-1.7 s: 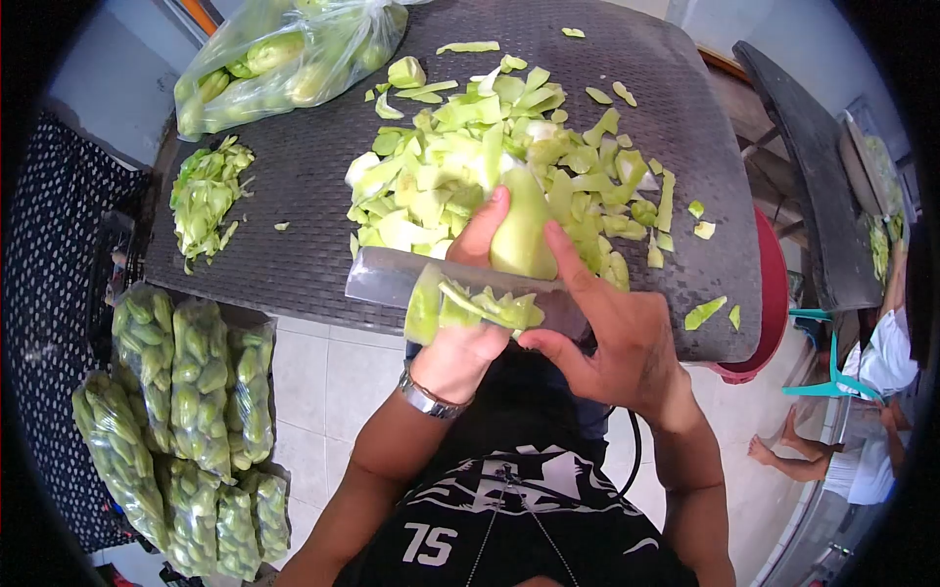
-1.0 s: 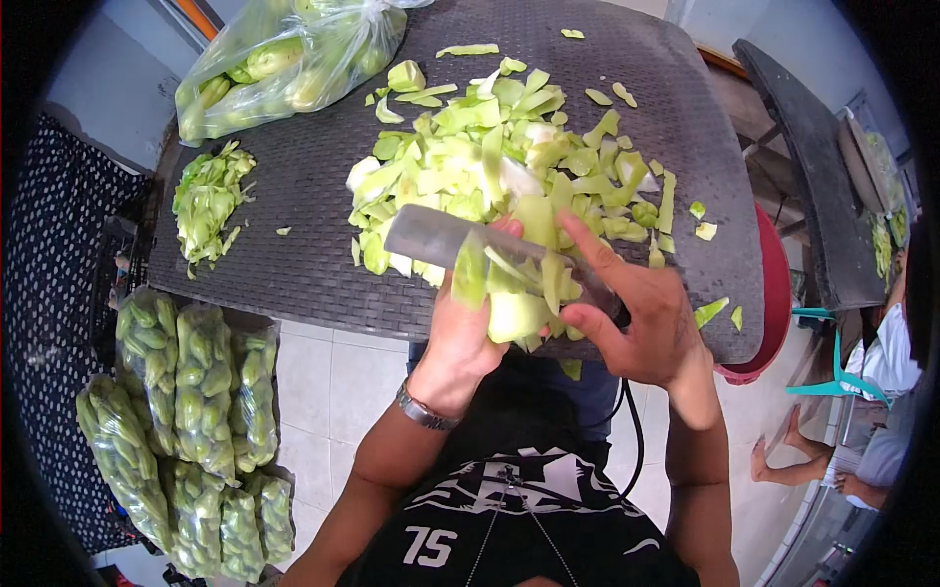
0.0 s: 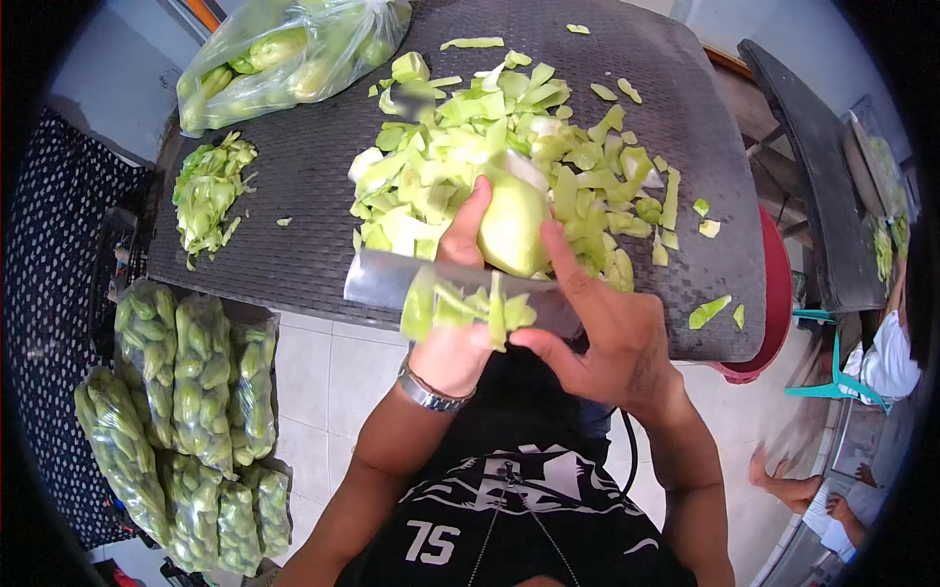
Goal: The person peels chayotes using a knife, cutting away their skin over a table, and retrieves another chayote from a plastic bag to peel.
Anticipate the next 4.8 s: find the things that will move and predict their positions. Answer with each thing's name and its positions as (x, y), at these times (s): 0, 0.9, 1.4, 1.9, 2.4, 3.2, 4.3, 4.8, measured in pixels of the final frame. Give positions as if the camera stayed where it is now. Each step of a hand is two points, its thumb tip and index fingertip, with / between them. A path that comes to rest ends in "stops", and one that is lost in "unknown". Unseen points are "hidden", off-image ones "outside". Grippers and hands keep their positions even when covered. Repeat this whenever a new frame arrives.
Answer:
large kitchen knife: (492, 301) (492, 275) (577, 183) (570, 228) (601, 231) (615, 212) (590, 191) (501, 253)
peeled chayote: (514, 227) (517, 233) (500, 266) (513, 294) (540, 303) (505, 270) (479, 218) (489, 205)
left hand: (473, 177)/(526, 180) (469, 189)/(517, 183) (461, 204)/(508, 211) (555, 320)/(543, 206) (542, 345)/(525, 197) (539, 271)/(533, 238) (436, 164)/(489, 166) (432, 165)/(487, 157)
right hand: (526, 339)/(555, 228) (535, 321)/(566, 201) (613, 200)/(625, 243) (622, 206)/(632, 248) (672, 221)/(671, 250) (683, 223)/(687, 249) (607, 240)/(590, 255) (535, 313)/(549, 230)

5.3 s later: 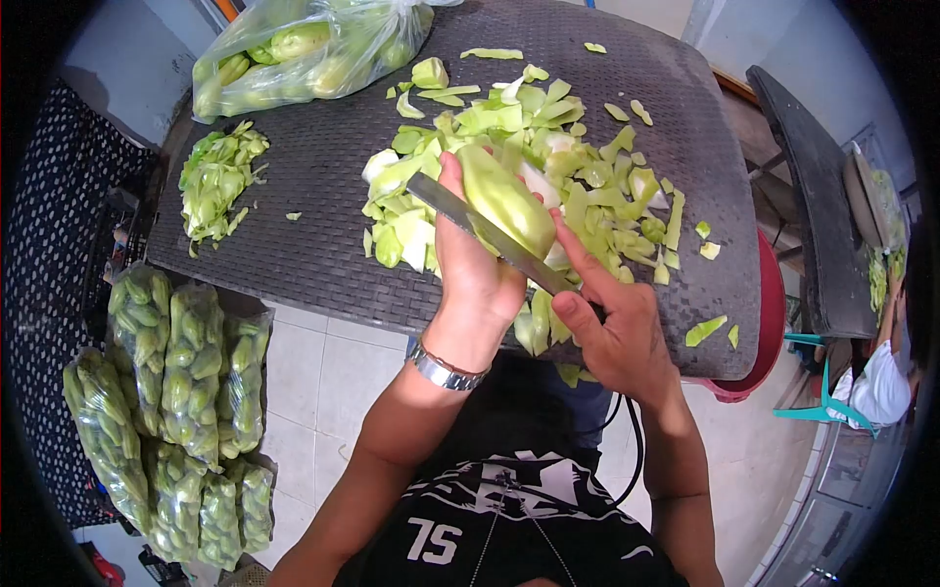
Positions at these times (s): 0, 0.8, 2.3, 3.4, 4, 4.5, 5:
large kitchen knife: (514, 252) (509, 247) (533, 223) (597, 211) (590, 201) (565, 178) (531, 155)
peeled chayote: (505, 204) (504, 200) (502, 207) (549, 235) (559, 234) (566, 212) (558, 203)
left hand: (441, 157)/(492, 153) (437, 157)/(489, 143) (462, 151)/(501, 159) (570, 244)/(560, 225) (577, 224)/(570, 219) (582, 202)/(578, 204) (555, 190)/(566, 185)
right hand: (548, 299)/(565, 220) (544, 297)/(561, 220) (574, 304)/(572, 261) (616, 266)/(624, 258) (571, 274)/(626, 244) (567, 262)/(614, 243) (555, 257)/(597, 247)

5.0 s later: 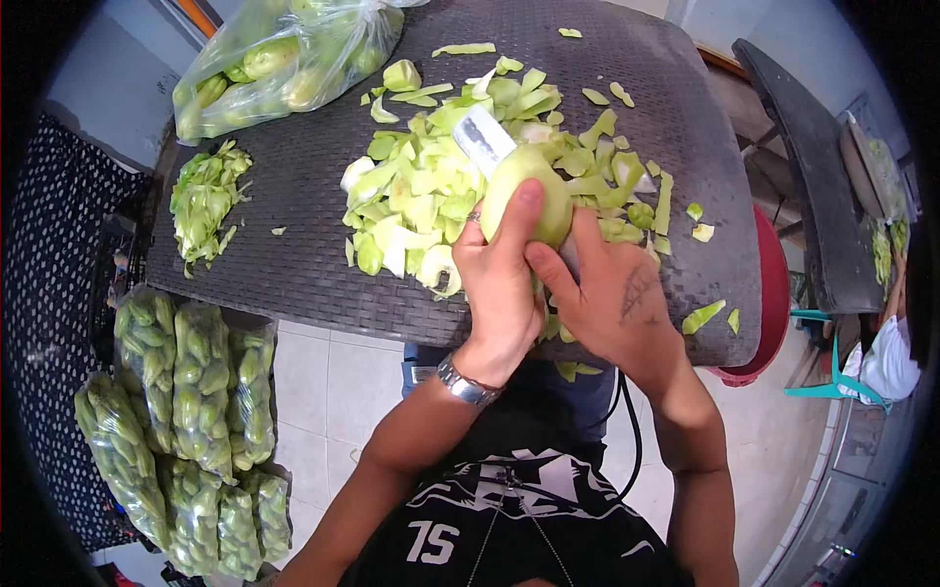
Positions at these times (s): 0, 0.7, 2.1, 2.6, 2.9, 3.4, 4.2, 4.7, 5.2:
large kitchen knife: (496, 151) (488, 130) (491, 140) (478, 145) (469, 135) (451, 167) (471, 189) (467, 157) (613, 155)
peeled chayote: (529, 198) (529, 186) (531, 189) (526, 202) (510, 198) (505, 229) (522, 232) (536, 175) (507, 214)
left hand: (523, 185)/(537, 178) (565, 246)/(552, 175) (520, 172)/(547, 151) (534, 190)/(562, 159) (524, 183)/(530, 144) (507, 186)/(499, 165) (515, 235)/(514, 205) (516, 176)/(521, 165) (519, 208)/(489, 160)
right hand: (529, 254)/(575, 240) (526, 282)/(571, 224) (535, 274)/(570, 241) (517, 287)/(551, 229) (518, 274)/(557, 262) (528, 294)/(567, 253) (552, 276)/(602, 249) (521, 255)/(560, 227) (608, 186)/(639, 196)

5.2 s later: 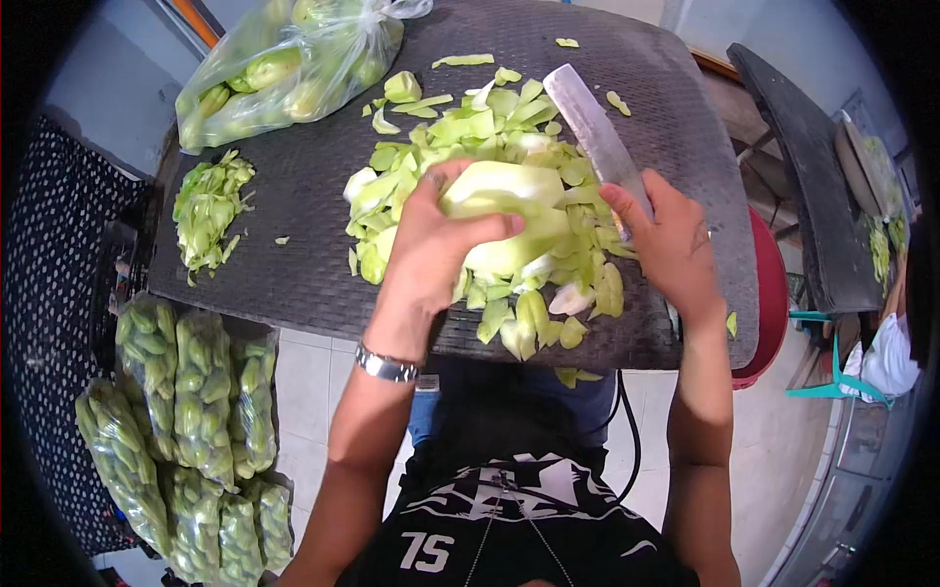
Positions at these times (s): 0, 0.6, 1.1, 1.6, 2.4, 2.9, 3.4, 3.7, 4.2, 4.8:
large kitchen knife: (609, 164) (593, 175) (622, 199) (617, 183) (595, 215) (538, 233) (491, 260) (494, 255) (508, 253) (580, 212)
peeled chayote: (507, 223) (437, 217) (550, 222) (496, 193) (479, 200) (477, 210) (495, 202) (500, 205) (506, 218) (462, 228)
peeled chayote half: (507, 182) (513, 161) stops
left hand: (519, 218)/(490, 170) (443, 191)/(416, 143) (557, 231)/(538, 184) (498, 170)/(524, 166) (423, 158)/(482, 138) (429, 170)/(457, 157) (431, 176)/(457, 165) (430, 180)/(456, 166) (441, 179)/(466, 174) (404, 184)/(453, 180)
right hand: (605, 194)/(635, 204) (585, 212)/(608, 230) (592, 212)/(580, 233) (623, 221)/(618, 233) (597, 251)/(609, 259) (548, 273)/(585, 265) (486, 299)/(551, 163) (490, 295)/(551, 164) (519, 296)/(538, 186) (591, 214)/(572, 252)

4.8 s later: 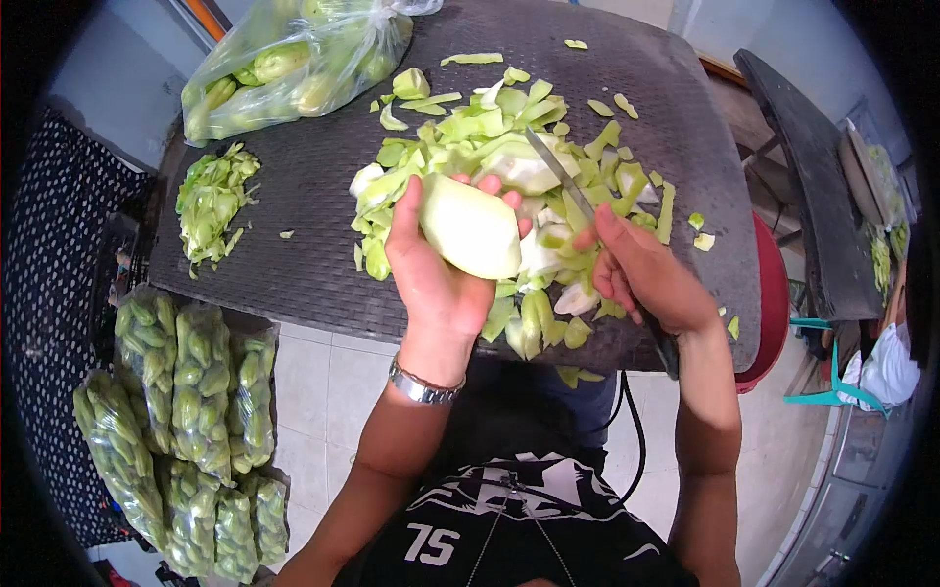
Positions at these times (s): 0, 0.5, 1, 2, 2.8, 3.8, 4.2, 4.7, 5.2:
large kitchen knife: (587, 213) (515, 287) (512, 289) (520, 284) (520, 281) (595, 221) (565, 237) (562, 236) (556, 234)
peeled chayote: (470, 226) (470, 213) (473, 212) (477, 217) (468, 224) (472, 209) (492, 206) (485, 202) (481, 204)
left hand: (413, 180)/(462, 177) (394, 182)/(461, 162) (395, 181)/(459, 157) (388, 198)/(464, 174) (375, 225)/(450, 184) (416, 152)/(471, 157) (449, 154)/(490, 152) (543, 223)/(494, 149) (543, 219)/(492, 150)
right hand: (599, 215)/(579, 253) (519, 330)/(574, 306) (522, 330)/(573, 308) (531, 321)/(578, 299) (530, 319)/(581, 295) (620, 233)/(596, 269) (584, 263)/(583, 280) (580, 268)/(584, 277) (571, 275)/(578, 278)

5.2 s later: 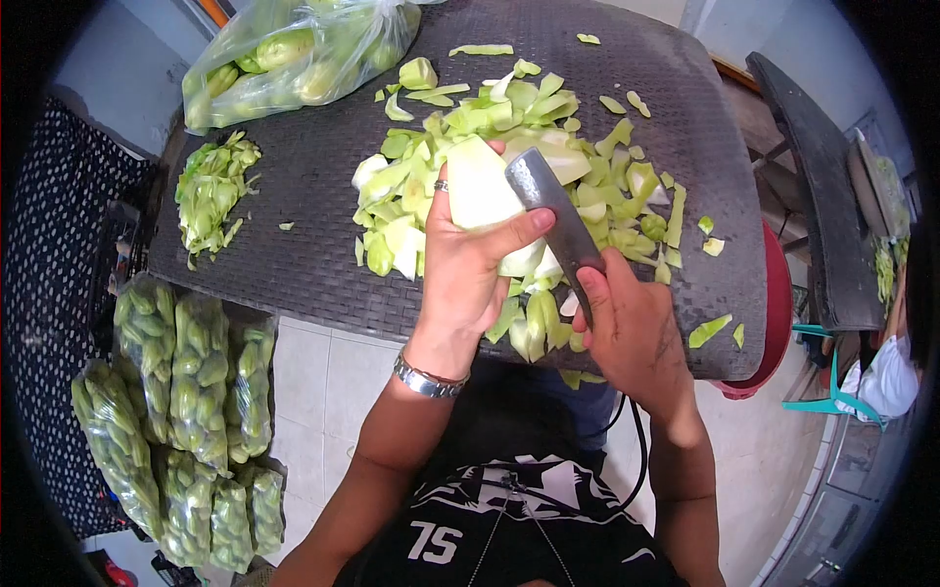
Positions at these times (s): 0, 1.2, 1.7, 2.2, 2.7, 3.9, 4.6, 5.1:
large kitchen knife: (567, 235) (561, 260) (562, 260) (564, 270) (591, 236) (520, 273) (532, 266) (538, 261)
left hand: (554, 220)/(502, 145) (538, 187)/(487, 136) (539, 168)/(492, 134) (538, 179)/(499, 140) (465, 163)/(497, 154) (415, 185)/(473, 145) (397, 193)/(456, 156) (420, 193)/(485, 172)
right hand: (581, 278)/(587, 281) (577, 294)/(574, 294) (576, 288)/(567, 299) (578, 289)/(556, 300) (604, 258)/(594, 277) (525, 308)/(576, 292) (532, 297)/(587, 283) (538, 295)/(589, 291)

